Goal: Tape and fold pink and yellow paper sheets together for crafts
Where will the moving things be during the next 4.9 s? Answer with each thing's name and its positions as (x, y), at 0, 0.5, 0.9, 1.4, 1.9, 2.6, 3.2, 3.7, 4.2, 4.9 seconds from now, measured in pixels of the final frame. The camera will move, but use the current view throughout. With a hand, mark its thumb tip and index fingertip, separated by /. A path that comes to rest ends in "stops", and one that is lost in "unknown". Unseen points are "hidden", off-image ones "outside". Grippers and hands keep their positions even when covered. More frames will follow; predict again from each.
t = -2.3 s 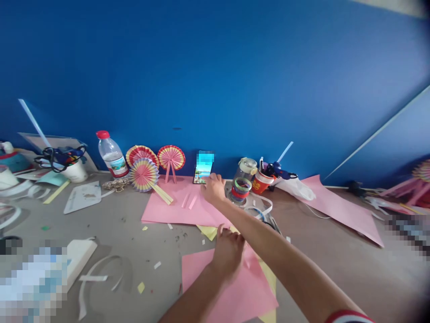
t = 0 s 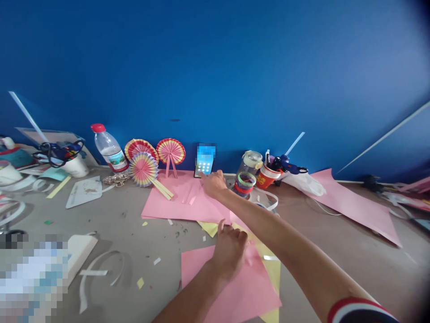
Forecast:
left hand: (242, 241)/(244, 248) (242, 240)/(244, 247) (242, 245)/(244, 247) (244, 249)/(245, 247) (243, 248)/(245, 247) (245, 252)/(245, 247) (242, 244)/(245, 248) (243, 250)/(245, 248) stops

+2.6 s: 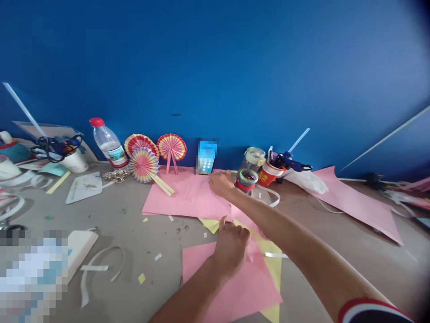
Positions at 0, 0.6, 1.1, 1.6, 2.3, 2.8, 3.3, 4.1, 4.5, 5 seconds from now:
left hand: (247, 248)/(247, 243) (243, 241)/(246, 244) (245, 247)/(246, 245) (244, 246)/(245, 245) (244, 247)/(246, 244) (248, 249)/(246, 244) (244, 234)/(246, 240) (249, 234)/(248, 241) stops
right hand: (210, 184)/(211, 177) (202, 173)/(201, 161) (205, 183)/(206, 176) (205, 182)/(206, 175) (205, 177)/(205, 168) (207, 179)/(209, 170) (255, 223)/(245, 217) (263, 237)/(256, 238) (259, 236)/(254, 240) (257, 235)/(256, 242)

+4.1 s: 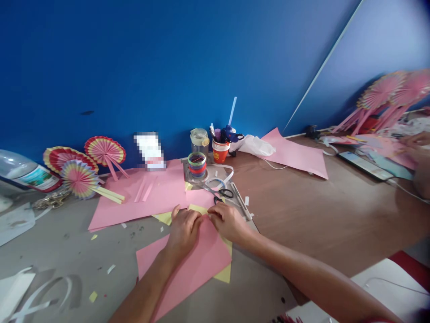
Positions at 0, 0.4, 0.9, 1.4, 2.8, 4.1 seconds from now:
silver utility knife: (241, 201) (241, 201) (241, 201) hidden (260, 204) (246, 229)
right hand: (214, 215)/(208, 218) (211, 215)/(207, 220) (209, 215)/(209, 221) (219, 196)/(219, 190) (273, 213)/(267, 213) (264, 236)/(249, 228)

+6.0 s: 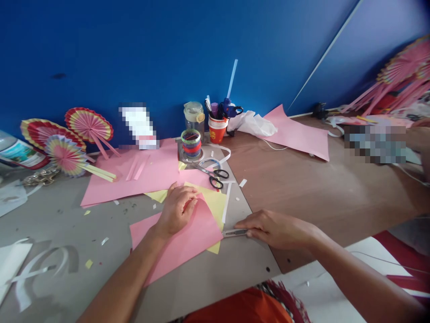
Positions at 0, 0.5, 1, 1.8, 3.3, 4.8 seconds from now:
silver utility knife: (237, 232) hidden hidden (227, 247) (195, 268) (242, 198)
left hand: (194, 198)/(196, 200) (203, 205)/(208, 193) (207, 268)/(208, 226) (203, 272)/(212, 232) (204, 259)/(211, 232) (198, 266)/(206, 232)

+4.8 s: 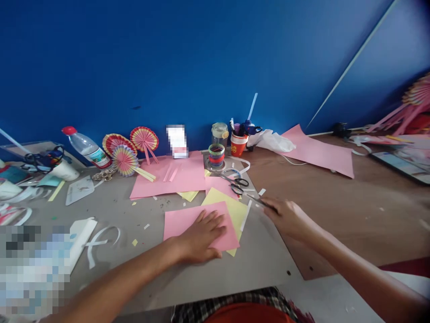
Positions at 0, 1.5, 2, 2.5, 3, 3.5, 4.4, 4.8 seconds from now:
pink paper sheet: (200, 231) (159, 172) (141, 185) (124, 208) (168, 186) (180, 175) (179, 176) (177, 179)
pink paper sheet: hidden (213, 174) (208, 170) (185, 153) (193, 162) (186, 167) stops
yellow paper sheet: (230, 212) (230, 212) (230, 212) (230, 212) (230, 212) (218, 224) (235, 235) (236, 242)
silver utility knife: (262, 202) hidden hidden hidden (245, 190) stops
left hand: (222, 257)/(228, 230) (146, 174)/(145, 177) (110, 184)/(113, 179) (136, 183)/(140, 177) (149, 177)/(151, 180) (181, 178)/(177, 165) (188, 198)/(189, 186) (183, 199)/(185, 190)
right hand: (263, 208)/(256, 206) (234, 168)/(236, 170) (228, 158)/(231, 158) (199, 143)/(198, 145) (197, 165)/(200, 157) (225, 222)/(218, 201) (238, 225)/(229, 217) (247, 226)/(228, 220)

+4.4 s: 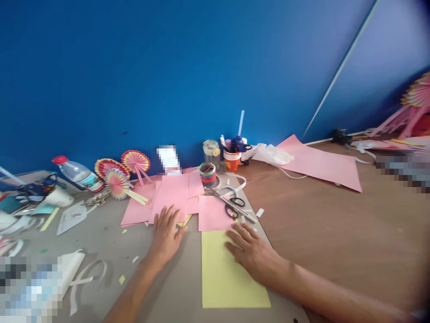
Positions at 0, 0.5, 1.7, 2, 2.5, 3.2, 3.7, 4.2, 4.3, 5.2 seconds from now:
pink paper sheet: (171, 199) (168, 202) (190, 239) (194, 244) (193, 245) (194, 247) (195, 277) (200, 281) (204, 280) (201, 277)
yellow paper sheet: (232, 267) (232, 277) (227, 212) (227, 212) (227, 212) (227, 212) (227, 212) (227, 212) (227, 212) (222, 209)
left hand: (181, 224)/(181, 210) (175, 225)/(177, 214) (184, 278)/(193, 274) (182, 295)/(191, 290) (181, 293)/(189, 292) (177, 296)/(188, 296) (190, 317)/(197, 307) (206, 317)/(213, 296) (202, 312)/(209, 288) (188, 249)/(195, 243)
right hand: (235, 255)/(225, 246) (244, 257)/(223, 249) (218, 260)/(214, 269) (221, 271)/(219, 277) (222, 276)/(222, 283) (218, 287)/(219, 290) (225, 295)/(209, 289) (223, 282)/(212, 272) (223, 284)/(212, 274) (231, 223)/(226, 226)

